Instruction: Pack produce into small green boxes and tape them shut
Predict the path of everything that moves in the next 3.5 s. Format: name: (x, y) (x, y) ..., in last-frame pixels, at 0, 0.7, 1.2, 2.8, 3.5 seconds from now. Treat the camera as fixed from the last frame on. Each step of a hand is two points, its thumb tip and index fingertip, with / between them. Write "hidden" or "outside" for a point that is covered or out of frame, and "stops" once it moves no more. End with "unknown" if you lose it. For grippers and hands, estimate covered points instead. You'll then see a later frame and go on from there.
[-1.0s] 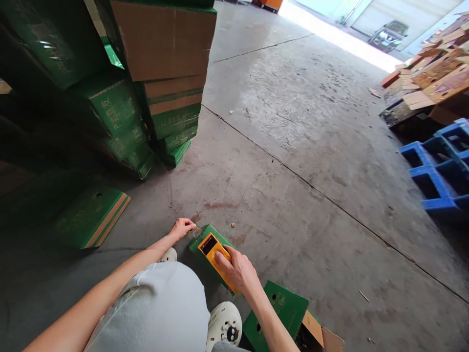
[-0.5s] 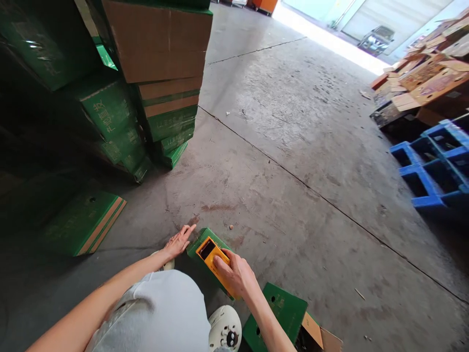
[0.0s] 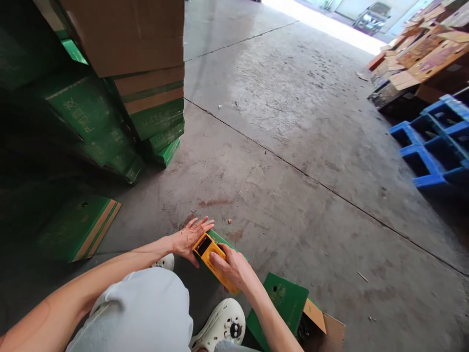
yellow tape dispenser: (214, 260) (237, 278) (234, 276) hidden (253, 304)
left hand: (197, 266)/(213, 226) (197, 264)/(211, 231) (209, 273)/(227, 242) (197, 275)/(224, 249) (198, 278)/(224, 251)
right hand: (213, 253)/(214, 249) (235, 269)/(233, 266) (234, 271)/(233, 272) unknown

